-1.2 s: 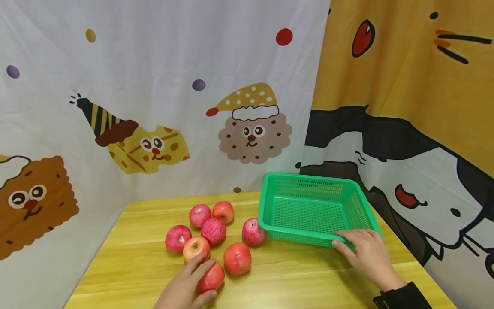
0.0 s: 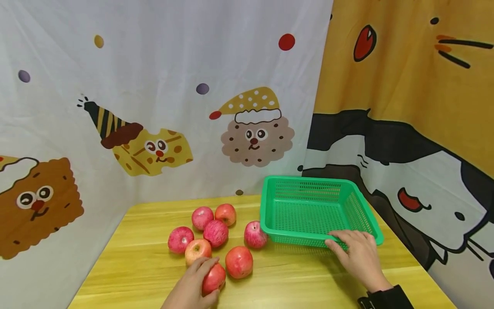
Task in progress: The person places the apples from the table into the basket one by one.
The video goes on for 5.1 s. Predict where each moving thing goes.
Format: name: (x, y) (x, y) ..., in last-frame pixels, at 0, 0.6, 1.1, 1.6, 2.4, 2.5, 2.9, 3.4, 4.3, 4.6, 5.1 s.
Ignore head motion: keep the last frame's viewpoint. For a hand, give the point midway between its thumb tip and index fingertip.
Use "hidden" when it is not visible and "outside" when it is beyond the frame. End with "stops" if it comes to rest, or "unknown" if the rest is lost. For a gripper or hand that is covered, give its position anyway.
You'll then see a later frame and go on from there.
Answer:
red-orange apple: (212, 278) (215, 275) (215, 276) (218, 267) (260, 228) (273, 224) (287, 226) (333, 230) stops
red apple: (239, 262) (239, 262) (239, 262) (239, 262) (239, 262) (239, 262) (239, 262) (239, 262) (248, 260) (251, 267) (250, 268)
left hand: (220, 277) (222, 274) (221, 274) (221, 265) (258, 227) (269, 222) (287, 223) (285, 231) (258, 266) (261, 271) (261, 272)
right hand: (330, 240) (330, 241) (330, 241) (329, 244) (322, 247) stops

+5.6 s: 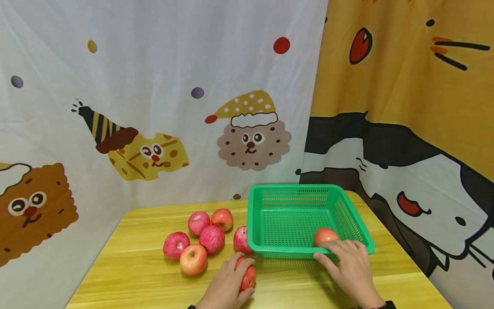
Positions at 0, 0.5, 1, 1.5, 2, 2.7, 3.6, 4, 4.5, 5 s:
red apple: (245, 275) (244, 275) (247, 261) (273, 233) (276, 236) (276, 237) (269, 238) stops
pink apple: (242, 239) (242, 239) (242, 239) (242, 239) (242, 239) (242, 239) (245, 247) (247, 250) (247, 256) (247, 261)
left hand: (256, 278) (255, 277) (257, 258) (283, 231) (286, 232) (283, 234) (256, 237) (254, 246) (253, 252) (253, 258)

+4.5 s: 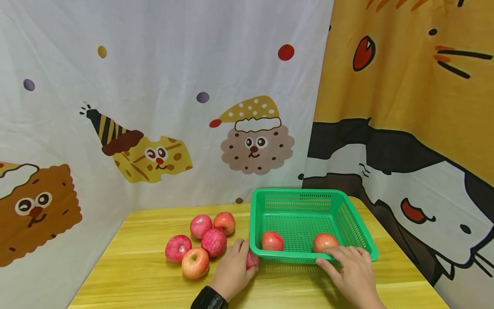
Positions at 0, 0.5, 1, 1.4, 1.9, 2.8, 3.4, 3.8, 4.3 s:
pink apple: (251, 259) (250, 264) (250, 266) (250, 266) (245, 266) (280, 228) (289, 232) (281, 222) (281, 222)
left hand: (255, 256) (256, 262) (256, 263) (256, 263) (251, 264) (284, 227) (295, 233) (297, 244) (296, 246)

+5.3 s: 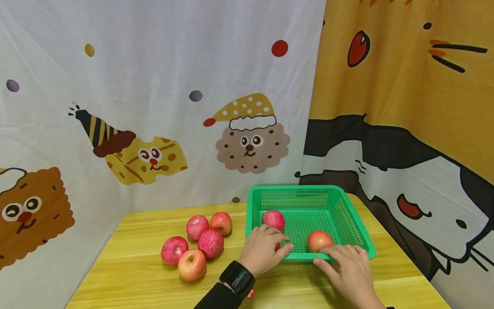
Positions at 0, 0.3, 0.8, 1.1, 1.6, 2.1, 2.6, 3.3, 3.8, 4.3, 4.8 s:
dark pink streaked apple: (211, 244) (211, 244) (211, 244) (211, 244) (211, 244) (211, 244) (197, 236) (229, 253) (233, 257) (244, 230) (268, 226)
left hand: (293, 245) (291, 244) (279, 244) (267, 249) (259, 255) (254, 251) (224, 238) (239, 253) (240, 254) (252, 227) (279, 226)

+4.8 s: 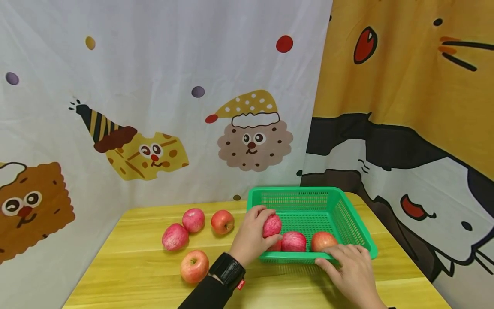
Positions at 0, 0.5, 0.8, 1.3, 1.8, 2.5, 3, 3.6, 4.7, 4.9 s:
dark pink streaked apple: (269, 226) (269, 219) (275, 220) (273, 210) stops
yellow-orange apple: (194, 267) (194, 267) (194, 267) (194, 267) (194, 267) (194, 267) (194, 267) (194, 267) (195, 267) (204, 262)
left hand: (280, 225) (280, 222) (280, 225) (279, 231) (279, 232) (279, 231) (274, 227) (236, 244) (205, 265) (213, 257)

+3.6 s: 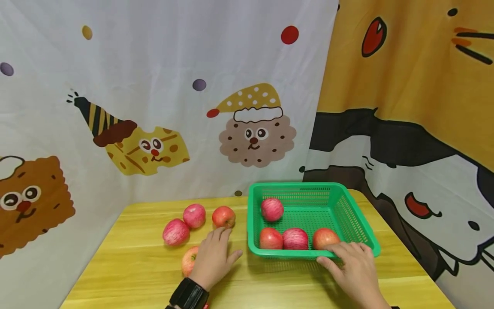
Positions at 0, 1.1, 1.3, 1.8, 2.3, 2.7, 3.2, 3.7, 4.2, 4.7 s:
yellow-orange apple: (191, 262) (196, 265) (205, 260) (264, 218) (272, 215) (271, 215) (273, 216) (280, 214) stops
left hand: (237, 241) (206, 261) (214, 254) (271, 216) (279, 217) (279, 218) (279, 218) (279, 229) stops

